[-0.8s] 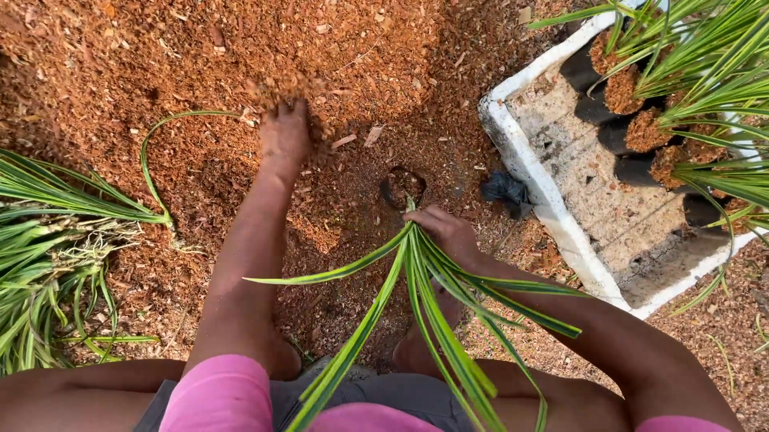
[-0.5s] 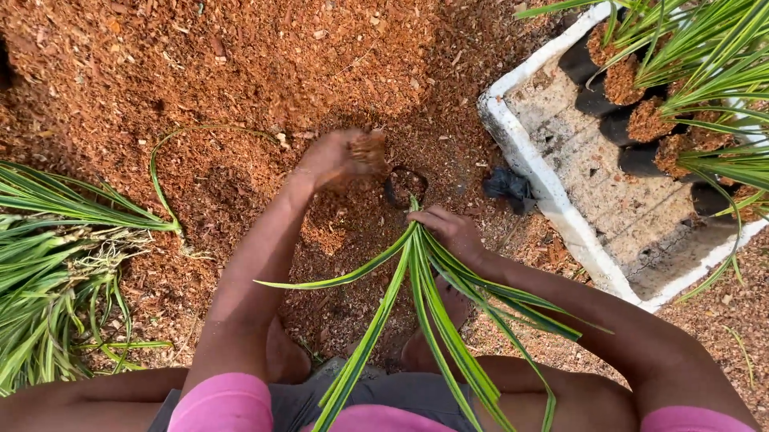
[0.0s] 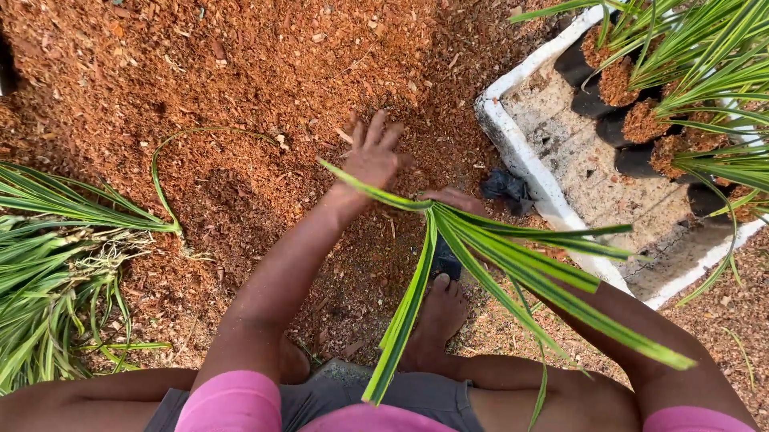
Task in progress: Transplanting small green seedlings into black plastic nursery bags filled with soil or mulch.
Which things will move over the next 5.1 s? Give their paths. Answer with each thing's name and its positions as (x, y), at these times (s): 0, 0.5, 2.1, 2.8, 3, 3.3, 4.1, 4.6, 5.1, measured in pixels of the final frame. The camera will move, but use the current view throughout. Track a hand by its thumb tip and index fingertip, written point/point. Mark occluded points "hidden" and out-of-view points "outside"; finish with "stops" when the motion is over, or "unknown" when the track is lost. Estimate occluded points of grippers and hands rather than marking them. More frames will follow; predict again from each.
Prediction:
green striped-leaf seedling: (437, 216) (437, 171) (424, 140) (426, 138) (424, 128) (425, 128) (420, 134) stops
left hand: (400, 183)/(416, 173) (394, 172)/(402, 162) (398, 183)/(403, 181) (361, 215)/(359, 189) (408, 189)/(386, 157) (408, 195)/(405, 171) (411, 215)/(402, 193) (380, 191)/(367, 166) (418, 192)/(409, 170)
right hand: (436, 214)/(425, 192) (423, 183)/(425, 195) (410, 170)/(425, 187) (417, 169)/(432, 181) (418, 161)/(432, 172) (413, 161)/(428, 173) (409, 164)/(423, 179) (415, 167)/(425, 178) (409, 170)/(420, 181)

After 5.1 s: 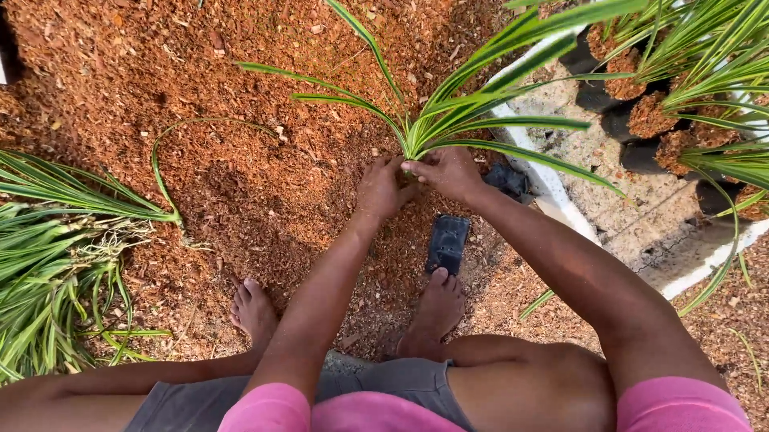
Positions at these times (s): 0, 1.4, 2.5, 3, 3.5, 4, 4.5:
green striped-leaf seedling: (417, 134) (429, 141) (436, 135) (436, 137) (444, 147) (441, 147) (439, 154)
open black plastic nursery bag: (410, 186) (410, 191) (417, 186) (413, 186) (416, 197) (419, 190) (428, 196)
left hand: (415, 189)/(406, 166) (381, 196)/(375, 174) (419, 192)/(404, 166) (412, 208)/(402, 187) (415, 198)/(408, 182) (418, 195)/(404, 168) (432, 188)/(404, 157)
right hand: (404, 166)/(416, 177) (419, 190)/(433, 170) (428, 175)/(432, 153) (426, 182)/(436, 166) (442, 195)/(438, 183) (434, 180)/(435, 195) (436, 178)/(435, 173)

